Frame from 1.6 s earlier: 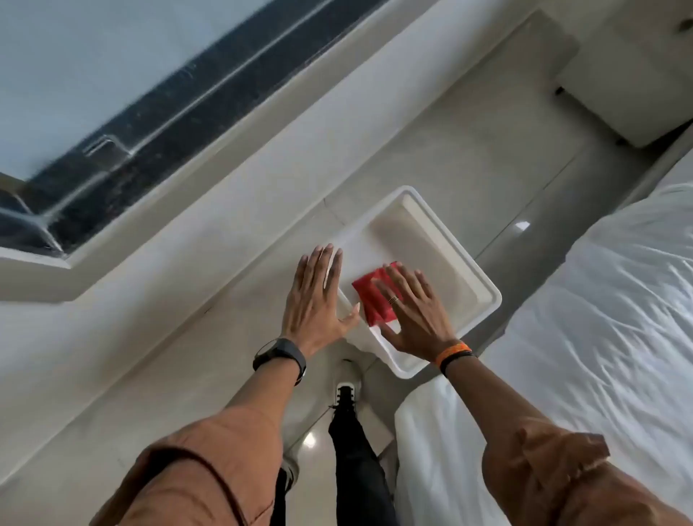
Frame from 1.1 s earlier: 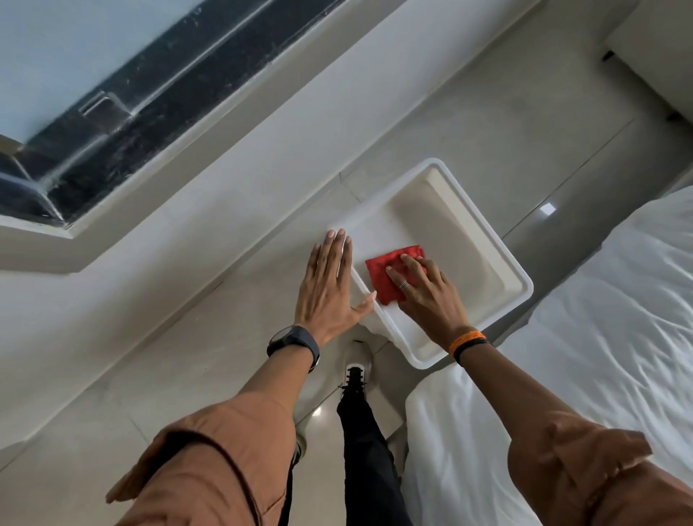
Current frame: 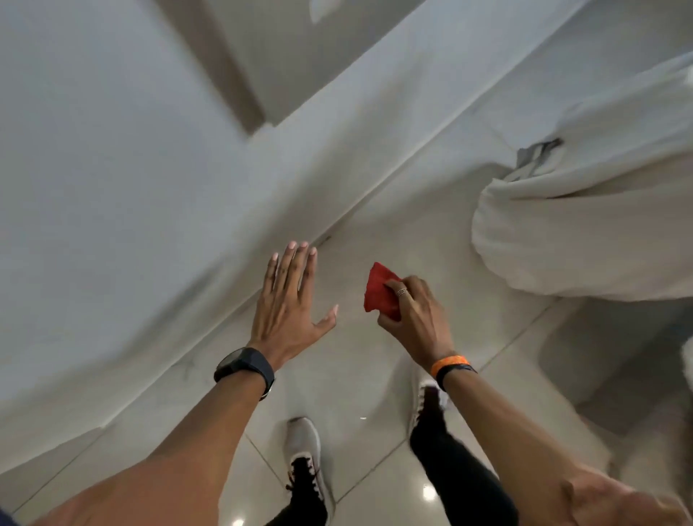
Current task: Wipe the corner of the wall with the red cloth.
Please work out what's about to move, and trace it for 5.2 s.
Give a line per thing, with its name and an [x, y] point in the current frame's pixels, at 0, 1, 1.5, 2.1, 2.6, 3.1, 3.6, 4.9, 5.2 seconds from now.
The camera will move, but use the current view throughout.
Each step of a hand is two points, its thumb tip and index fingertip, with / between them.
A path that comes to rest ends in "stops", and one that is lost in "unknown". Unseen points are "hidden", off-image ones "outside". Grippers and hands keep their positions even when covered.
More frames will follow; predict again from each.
red cloth: [382, 291] [302, 269] [301, 266] [296, 270] [287, 280] [316, 252] [291, 276] [329, 243] [318, 253]
left hand: [331, 302]/[306, 249] [286, 282]/[286, 252] [286, 284]/[286, 255] [280, 290]/[287, 260] [267, 296]/[286, 265] [255, 298]/[284, 264] [256, 296]/[287, 260] [257, 289]/[287, 261] [258, 285]/[288, 261]
right hand: [382, 320]/[391, 287] [296, 277]/[311, 262] [295, 275]/[312, 264] [289, 281]/[304, 272] [282, 288]/[291, 284] [312, 260]/[324, 259] [291, 283]/[298, 282] [321, 253]/[328, 247] [314, 263]/[322, 257]

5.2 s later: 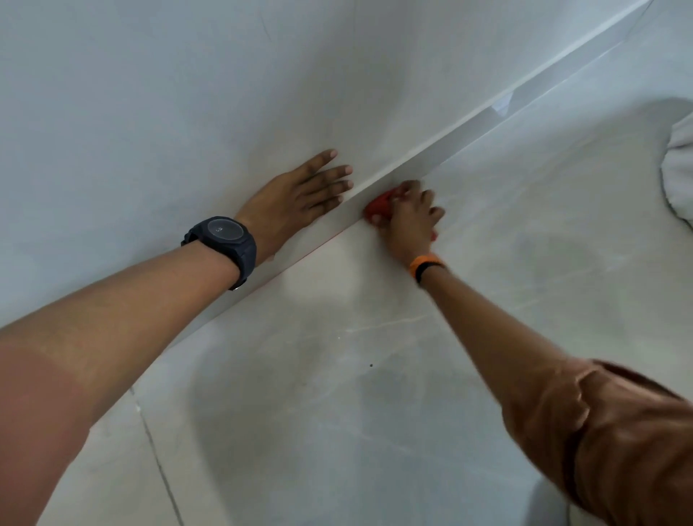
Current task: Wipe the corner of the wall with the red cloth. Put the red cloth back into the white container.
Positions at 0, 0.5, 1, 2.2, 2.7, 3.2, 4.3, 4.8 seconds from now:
red cloth: [387, 206] [430, 177] [440, 179] [281, 279] [373, 213] [369, 217] [510, 206] hidden
left hand: [280, 237]/[342, 192] [282, 235]/[346, 193] [284, 231]/[349, 189] [291, 224]/[350, 194] [285, 234]/[349, 192] [281, 234]/[349, 192] [412, 177]/[442, 67] unknown
right hand: [380, 222]/[393, 215] [426, 186]/[435, 182] [431, 184]/[446, 178] [286, 300]/[290, 285] [371, 222]/[382, 224] [365, 223]/[379, 225] [504, 188]/[495, 192] unknown

